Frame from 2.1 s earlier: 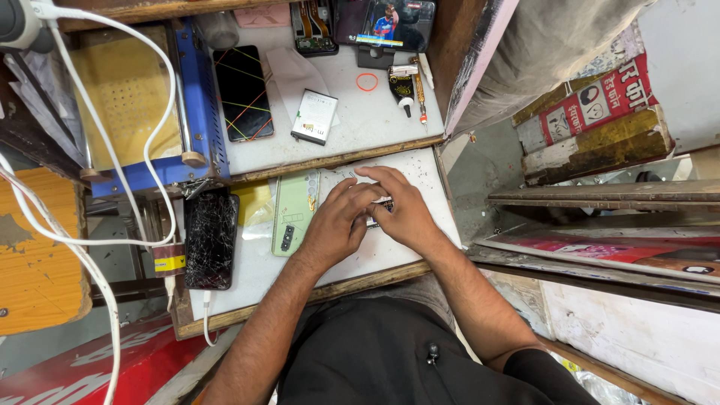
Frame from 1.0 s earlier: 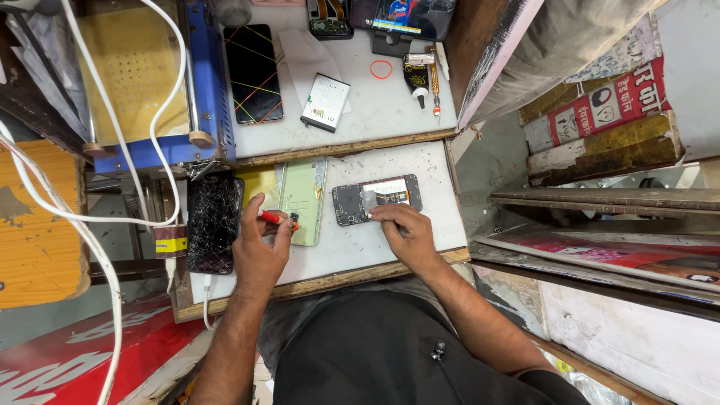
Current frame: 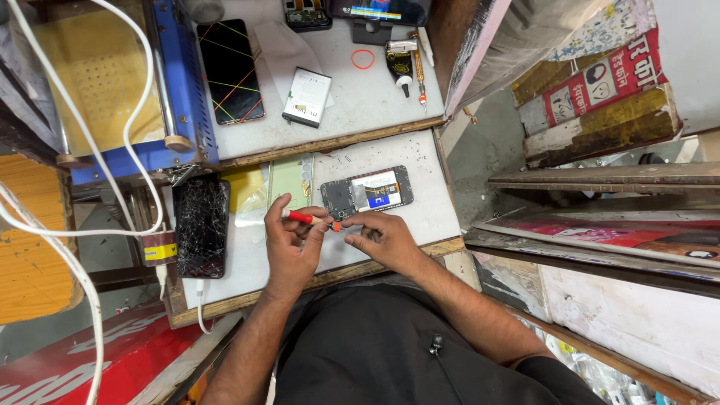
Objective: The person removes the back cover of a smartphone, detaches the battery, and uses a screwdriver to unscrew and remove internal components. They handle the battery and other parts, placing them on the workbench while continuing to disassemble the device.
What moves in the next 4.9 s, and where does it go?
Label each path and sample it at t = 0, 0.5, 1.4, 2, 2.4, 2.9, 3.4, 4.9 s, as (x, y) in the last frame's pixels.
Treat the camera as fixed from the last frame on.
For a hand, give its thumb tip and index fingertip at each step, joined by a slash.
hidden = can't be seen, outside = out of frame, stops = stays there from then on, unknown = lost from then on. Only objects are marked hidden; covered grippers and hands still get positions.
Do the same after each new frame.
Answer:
red precision screwdriver: (312, 219) (322, 223) (334, 230) (334, 226) (310, 209) (333, 209) (346, 204) hidden
left hand: (321, 225)/(291, 196) (331, 228)/(303, 199) (341, 232)/(324, 210) (343, 227)/(322, 207) (324, 211)/(295, 189) (347, 213)/(325, 188) (359, 211)/(350, 184) (353, 221)/(364, 197)
right hand: (348, 240)/(345, 223) (350, 239)/(349, 229) (350, 236)/(351, 227) (348, 234)/(350, 221) (370, 213)/(362, 206) (379, 208)/(373, 193) (379, 208)/(374, 192) (363, 215)/(354, 177)

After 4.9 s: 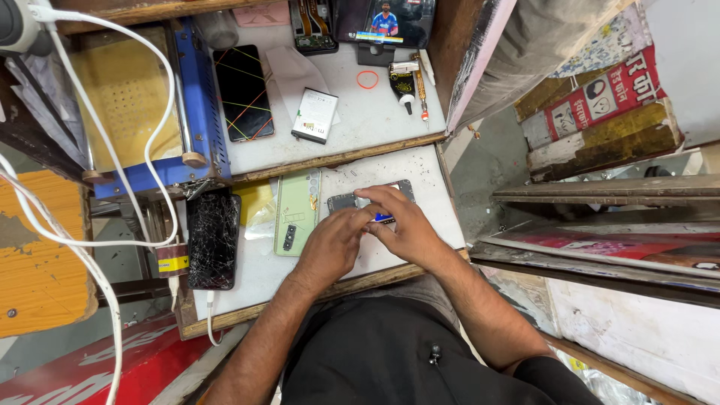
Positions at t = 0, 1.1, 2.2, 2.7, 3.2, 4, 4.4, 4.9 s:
left hand: (359, 232)/(370, 209) (353, 226)/(338, 203) (372, 225)/(369, 202) (368, 231)/(382, 214) (365, 231)/(381, 214) (360, 238)/(385, 223) (361, 239)/(382, 224) (351, 243)/(378, 221)
right hand: (369, 227)/(360, 190) (382, 222)/(371, 214) (385, 224)/(374, 216) (381, 225)/(374, 215) (381, 225)/(375, 214) (377, 232)/(369, 217) (374, 232)/(370, 202) (373, 232)/(362, 198)

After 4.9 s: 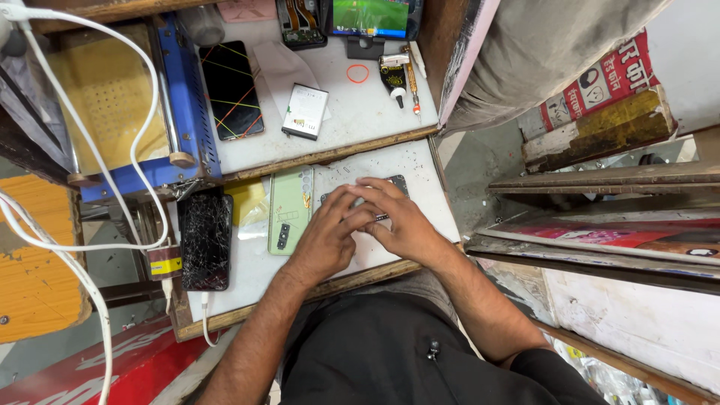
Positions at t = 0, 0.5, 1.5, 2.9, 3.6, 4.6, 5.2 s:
red precision screwdriver: hidden hidden hidden (277, 238) (304, 232) (317, 243) (315, 247)
left hand: (345, 239)/(372, 216) (349, 240)/(375, 219) (355, 231)/(370, 213) (286, 241)/(261, 215) (311, 234)/(277, 210) (326, 248)/(296, 225) (323, 250)/(293, 230)
right hand: (367, 227)/(355, 193) (366, 228)/(358, 195) (365, 220)/(367, 198) (388, 206)/(380, 203) (349, 248)/(346, 231) (345, 252)/(348, 244) (345, 252)/(345, 244)

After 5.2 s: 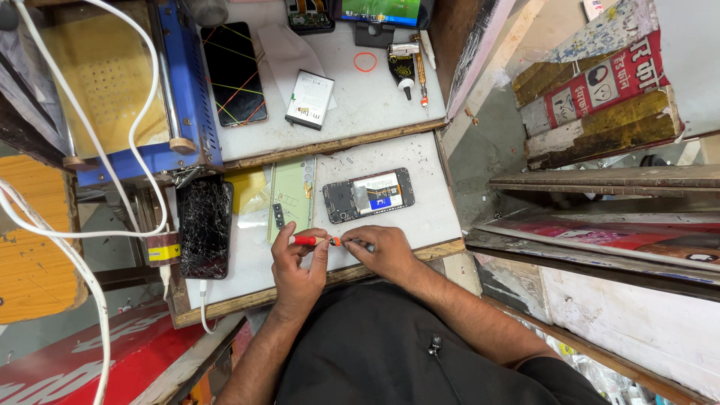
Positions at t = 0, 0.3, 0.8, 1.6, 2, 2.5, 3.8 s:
red precision screwdriver: (316, 241) (320, 240) (326, 236) (334, 235) (324, 210) (330, 208) (341, 214)
left hand: (324, 244)/(295, 223) (328, 244)/(303, 223) (333, 239)/(310, 217) (343, 234)/(322, 216) (335, 213)/(314, 193) (339, 212)/(324, 192) (339, 213)/(350, 192)

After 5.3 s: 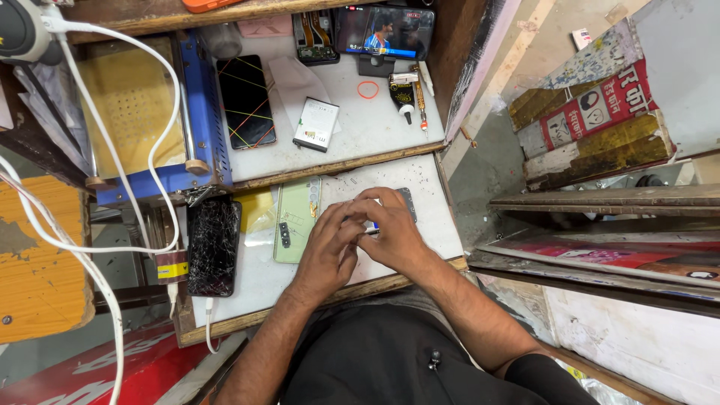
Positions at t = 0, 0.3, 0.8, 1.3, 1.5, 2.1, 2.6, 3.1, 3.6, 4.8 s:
opened smartphone with exposed battery: (372, 211) (372, 211) (372, 211) (372, 211) (372, 211) (372, 211) (364, 220) (367, 211) (356, 206) (356, 208)
red precision screwdriver: hidden hidden hidden hidden hidden hidden (329, 231) (265, 230) stops
left hand: (349, 245)/(360, 223) (347, 245)/(361, 224) (347, 244)/(359, 223) (348, 247)/(361, 225) (348, 244)/(359, 223) (345, 247)/(358, 227) (331, 236)/(319, 214) (273, 234)/(242, 211) (271, 229)/(239, 204) (274, 229)/(236, 207)
right hand: (355, 235)/(345, 208) (352, 232)/(347, 205) (351, 233)/(345, 206) (353, 235)/(348, 210) (351, 238)/(341, 208) (359, 237)/(347, 223) (378, 240)/(378, 205) (383, 232)/(386, 187) (371, 247)/(368, 202) (373, 241)/(369, 224)

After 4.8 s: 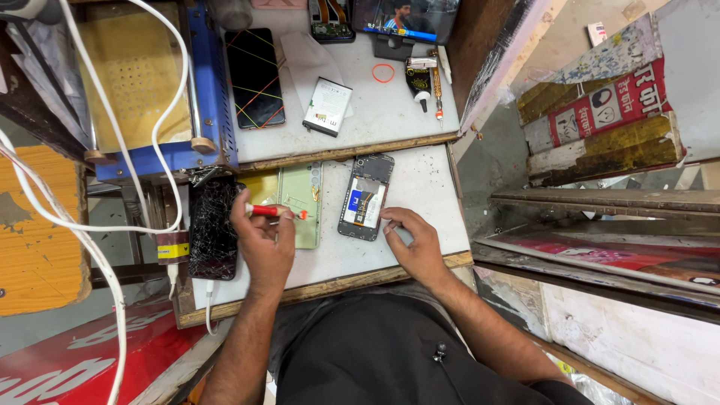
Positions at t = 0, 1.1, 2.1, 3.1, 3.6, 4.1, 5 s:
red precision screwdriver: (277, 211) (352, 235) (356, 237) (357, 233) (327, 230) (334, 220) (354, 226)
left hand: (287, 216)/(250, 191) (357, 240)/(338, 218) (361, 241)/(342, 220) (362, 236)/(352, 216) (333, 234)/(314, 212) (339, 227)/(318, 202) (352, 228)/(351, 210)
right hand: (385, 232)/(382, 215) (368, 244)/(371, 238) (372, 243)/(378, 240) (400, 222)/(392, 215) (398, 222)/(391, 217) stops

